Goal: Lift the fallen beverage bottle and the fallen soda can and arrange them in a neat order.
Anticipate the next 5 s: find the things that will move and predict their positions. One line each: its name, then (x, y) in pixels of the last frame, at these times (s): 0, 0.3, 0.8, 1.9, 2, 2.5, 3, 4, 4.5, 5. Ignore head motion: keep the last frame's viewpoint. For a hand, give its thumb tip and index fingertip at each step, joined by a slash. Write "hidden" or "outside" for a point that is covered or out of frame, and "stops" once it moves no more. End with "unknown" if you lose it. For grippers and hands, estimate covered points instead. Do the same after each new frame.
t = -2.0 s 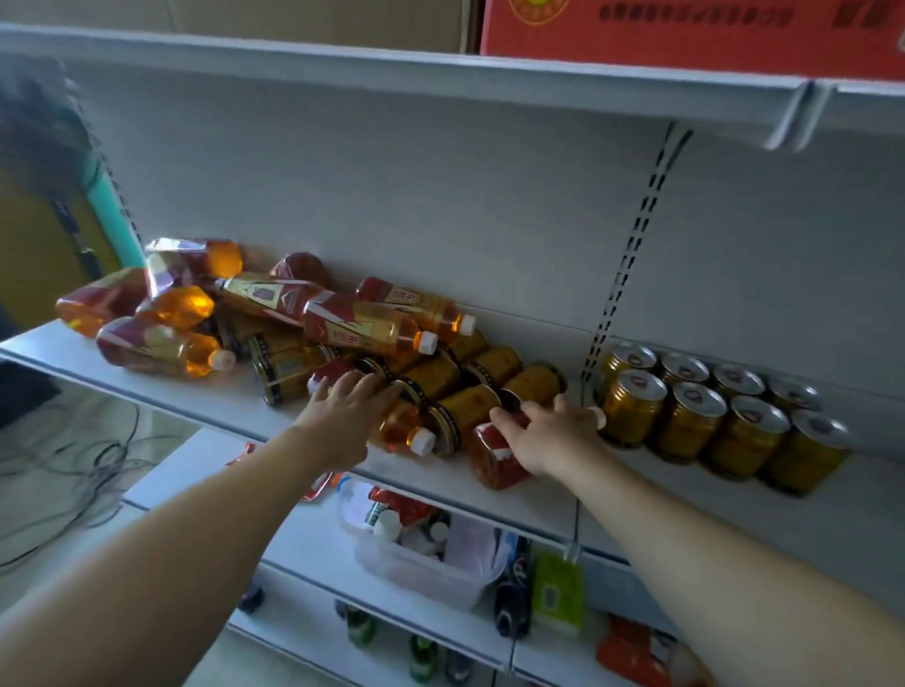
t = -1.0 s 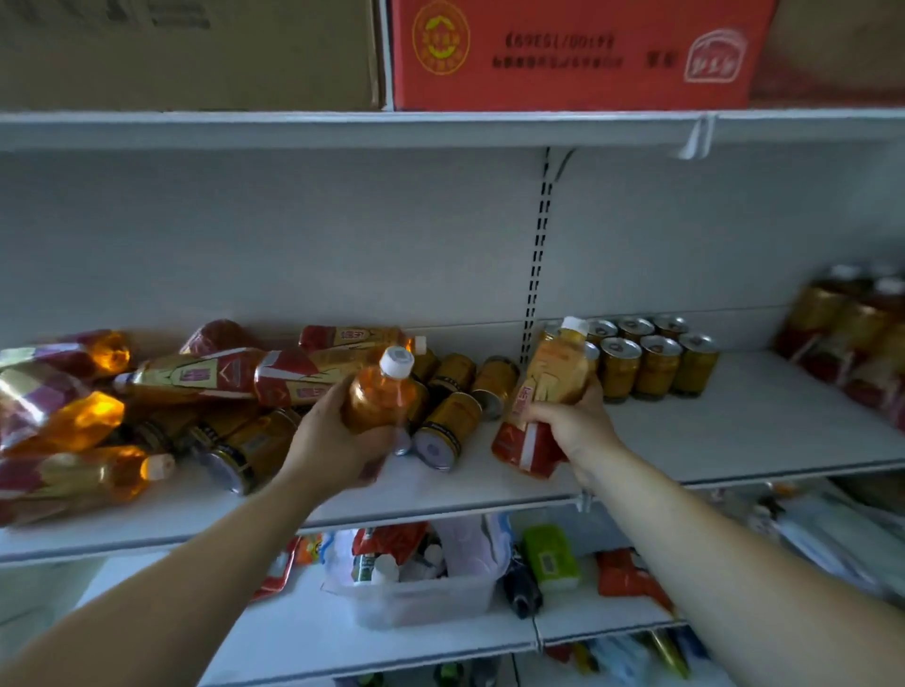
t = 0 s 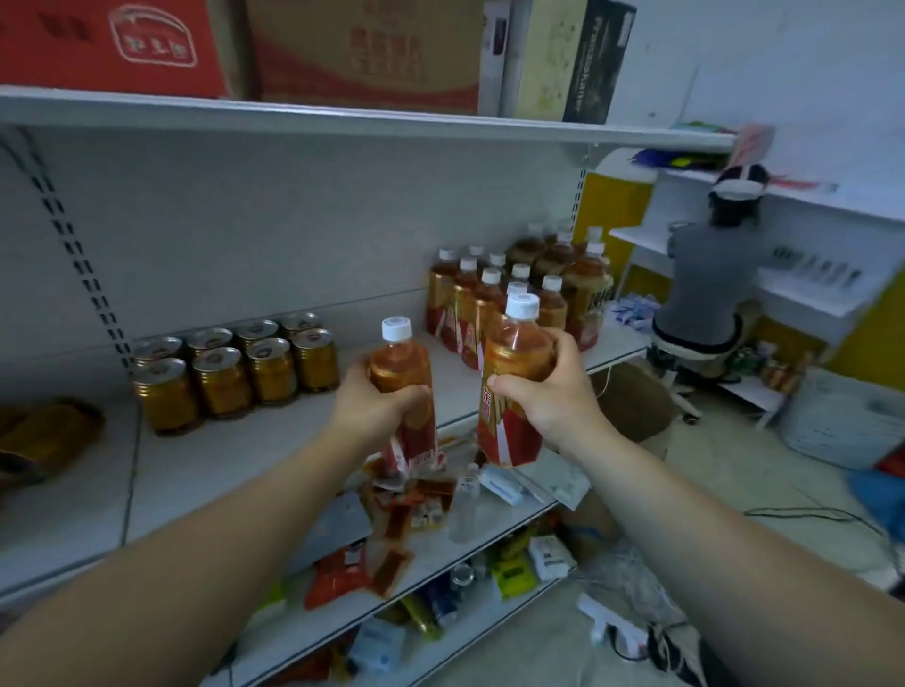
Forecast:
amber drink bottle with red and gold label: (404, 397) (401, 365) (410, 341) (413, 289) stops
amber drink bottle with red and gold label: (513, 382) (489, 367) (476, 354) (479, 345) (480, 346) (430, 330) (419, 315) hidden hidden hidden
gold soda can: (46, 434) (46, 434) (46, 434) (46, 434) (46, 434) (46, 434) (46, 434) (46, 434) (37, 450) (27, 455)
left hand: (429, 388)/(399, 363) (421, 371)/(397, 345) (423, 379)/(390, 337) (446, 363)/(436, 327) (484, 390)/(460, 347) (458, 359)/(420, 331) (451, 342)/(404, 310) outside outside outside
right hand: (490, 378)/(527, 329) (465, 362)/(501, 317) (460, 343)/(483, 280) (473, 330)/(476, 284) (474, 330)/(474, 283) (502, 275)/(479, 263) (499, 275)/(478, 261) (47, 449)/(64, 405) (80, 449)/(2, 426) (43, 471)/(19, 429)

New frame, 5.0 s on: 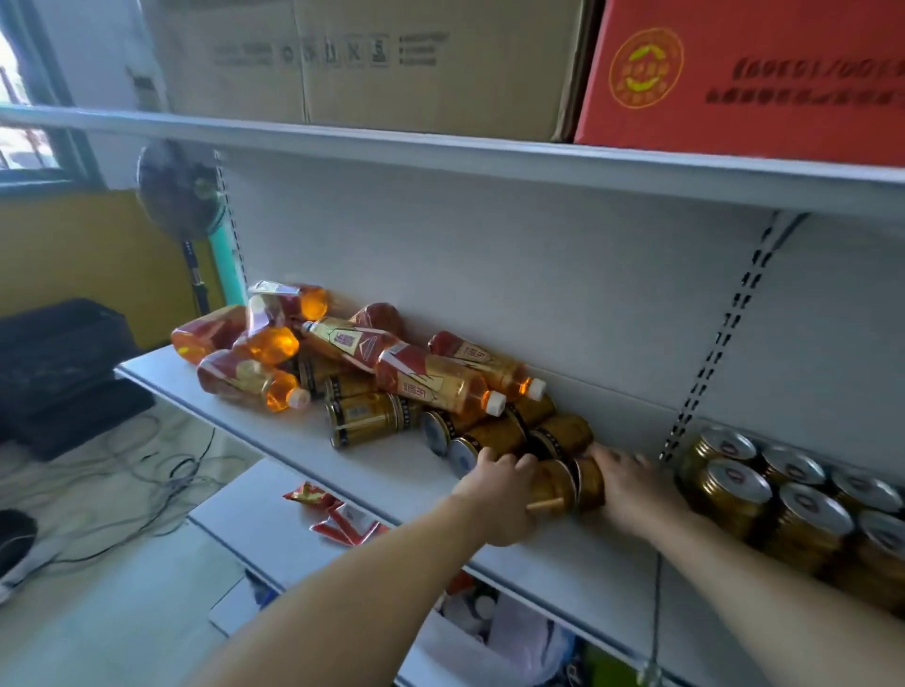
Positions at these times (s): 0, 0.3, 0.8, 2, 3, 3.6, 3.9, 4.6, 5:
gold soda can: (543, 489) (536, 447) (711, 548) (736, 559) hidden hidden (739, 558) stops
gold soda can: (590, 482) (626, 483) outside (826, 595) hidden hidden (821, 595) stops
amber drink bottle with red and gold label: (436, 380) (436, 380) (436, 380) (436, 380) (438, 384) (449, 382) (438, 333) (669, 654) hidden
amber drink bottle with red and gold label: (484, 364) (484, 364) (484, 364) (484, 364) (478, 362) (475, 336) (515, 307) outside hidden
left hand: (534, 506)/(533, 453) (532, 493)/(521, 414) (747, 626)/(698, 505) (744, 601)/(723, 512) (397, 394)/(409, 334) (419, 390)/(443, 333) (408, 363)/(420, 310) outside/(669, 638) outside
right hand: (586, 498)/(584, 448) (579, 505)/(625, 464) outside (803, 606)/(837, 551) (494, 399)/(517, 365) (501, 322)/(510, 308) (546, 281)/(583, 269) outside unknown

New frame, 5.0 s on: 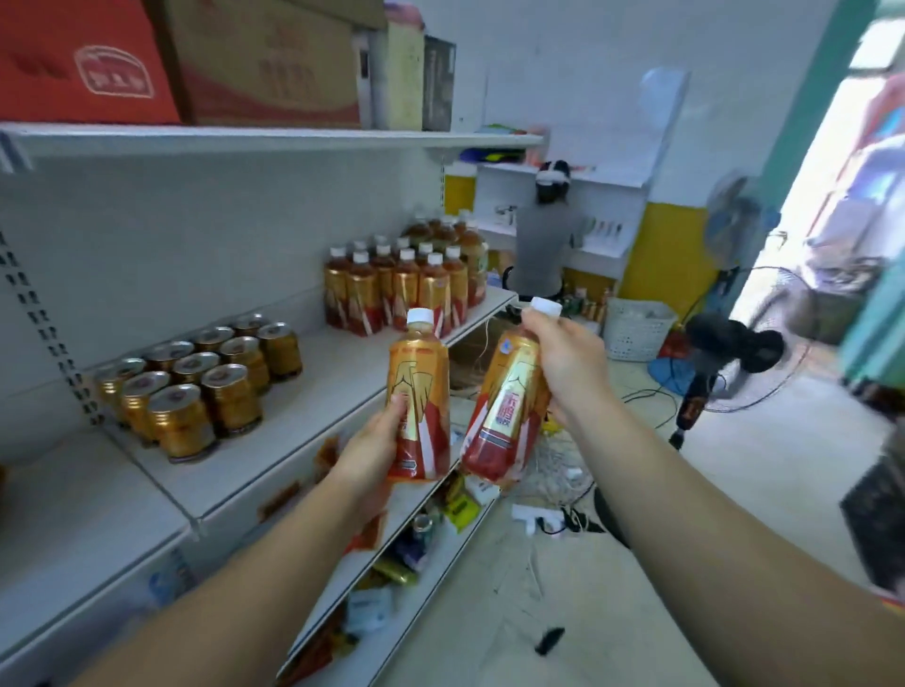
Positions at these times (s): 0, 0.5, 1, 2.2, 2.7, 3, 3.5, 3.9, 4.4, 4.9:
amber drink bottle with red and gold label: (419, 399) (386, 323) (387, 300) (385, 286) stops
amber drink bottle with red and gold label: (509, 397) (461, 320) (440, 295) (420, 303) hidden hidden hidden hidden hidden hidden
left hand: (403, 396)/(430, 411) (402, 339)/(383, 324) (405, 313)/(365, 302) (427, 329)/(385, 311) (276, 364)/(233, 345) outside unknown
right hand: (515, 317)/(512, 329) (453, 273)/(454, 279) (423, 276)/(427, 276) (409, 257)/(402, 253) (255, 286)/(242, 263) outside outside outside outside unknown

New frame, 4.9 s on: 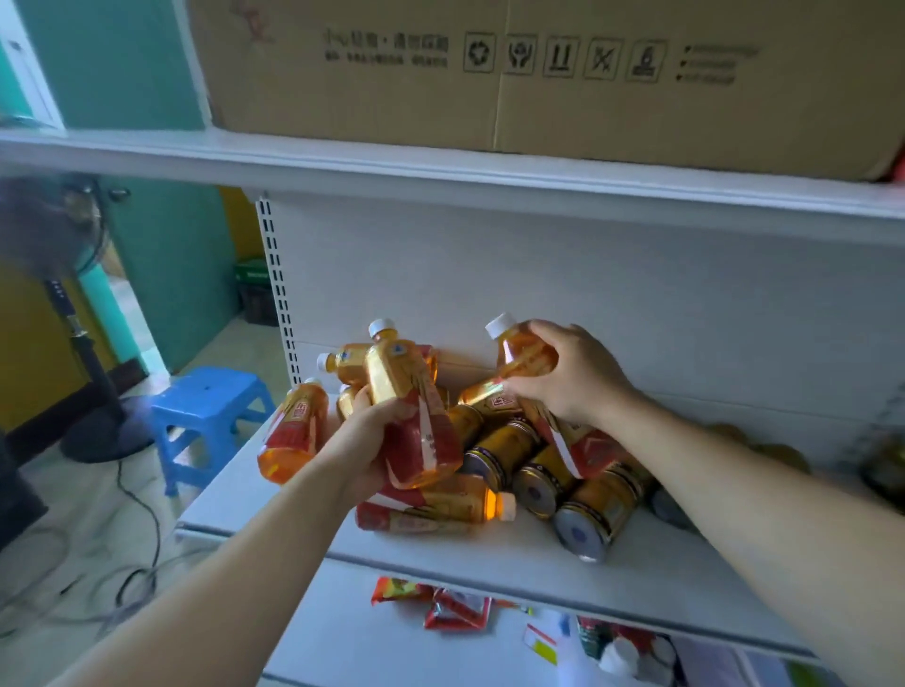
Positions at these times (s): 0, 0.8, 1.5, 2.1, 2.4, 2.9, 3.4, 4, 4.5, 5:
amber drink bottle with red and gold label: (409, 408) outside outside outside outside outside outside outside stops
amber drink bottle with red and gold label: (552, 397) outside hidden outside outside outside outside outside outside outside
left hand: (415, 411)/(404, 386) outside outside outside outside outside outside outside outside outside
right hand: (499, 382)/(516, 327) outside unknown

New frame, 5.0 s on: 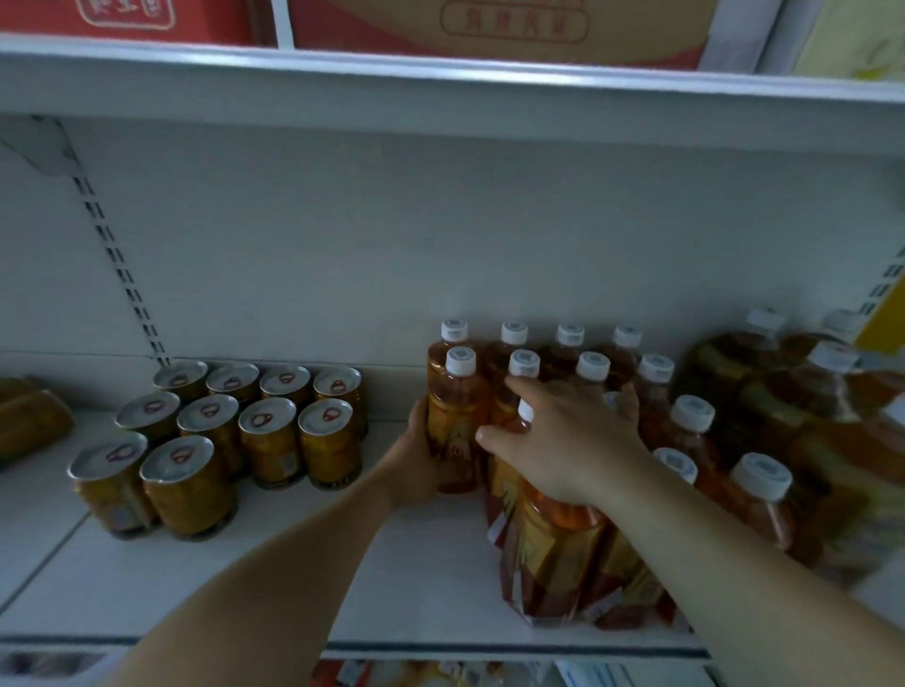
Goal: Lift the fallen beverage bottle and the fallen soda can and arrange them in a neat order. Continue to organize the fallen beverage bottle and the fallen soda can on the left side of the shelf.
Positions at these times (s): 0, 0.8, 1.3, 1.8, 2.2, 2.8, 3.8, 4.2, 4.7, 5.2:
amber drink bottle with red and gold label: (458, 421) (449, 395) stops
left hand: (472, 473)/(431, 394) (374, 503)/(362, 426) outside outside outside outside outside outside unknown
right hand: (476, 419)/(504, 364) (437, 405)/(474, 351) outside/(27, 329) outside outside outside outside outside unknown

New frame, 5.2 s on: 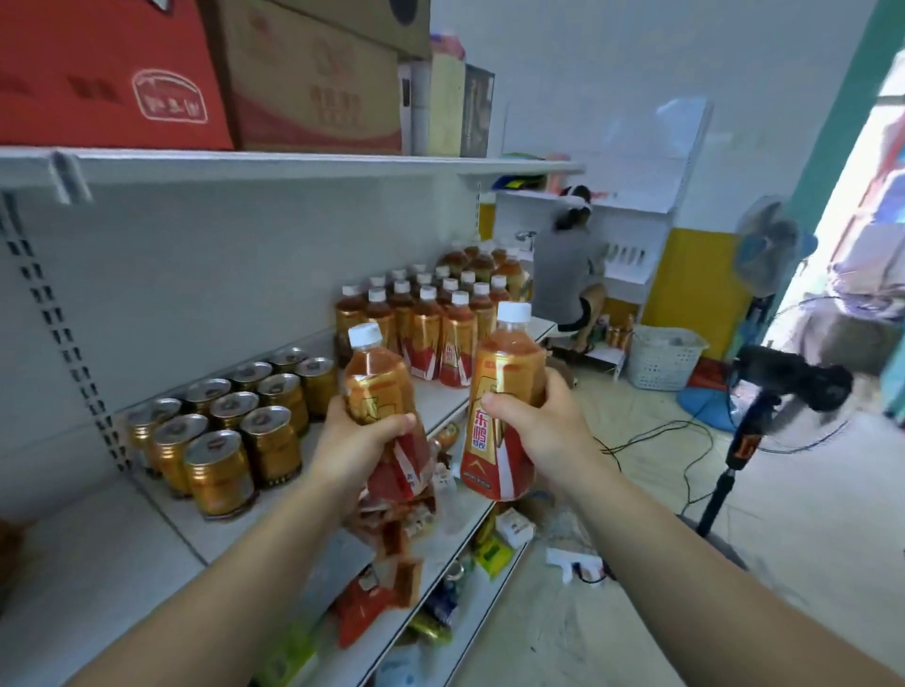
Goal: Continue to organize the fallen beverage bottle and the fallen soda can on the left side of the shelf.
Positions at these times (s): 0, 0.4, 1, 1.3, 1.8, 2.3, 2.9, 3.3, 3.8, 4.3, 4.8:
amber drink bottle with red and gold label: (385, 416) (395, 363) (421, 348) (418, 340) (414, 322) (414, 322) (414, 322) hidden hidden hidden hidden
amber drink bottle with red and gold label: (503, 405) (483, 334) (484, 320) (480, 331) (451, 356) (432, 359) (435, 358) hidden hidden hidden hidden
left hand: (413, 414)/(374, 393) (419, 373)/(380, 357) (431, 372)/(387, 353) (427, 363)/(381, 343) (476, 397)/(427, 363) (457, 382)/(399, 358) (441, 371)/(384, 356) (326, 442)/(271, 422) outside outside outside
right hand: (479, 400)/(505, 372) (466, 330)/(490, 304) (471, 329)/(484, 291) (469, 343)/(472, 308) (440, 367)/(449, 332) (448, 301)/(422, 284) (442, 299)/(415, 288) (312, 350)/(287, 322) outside outside outside

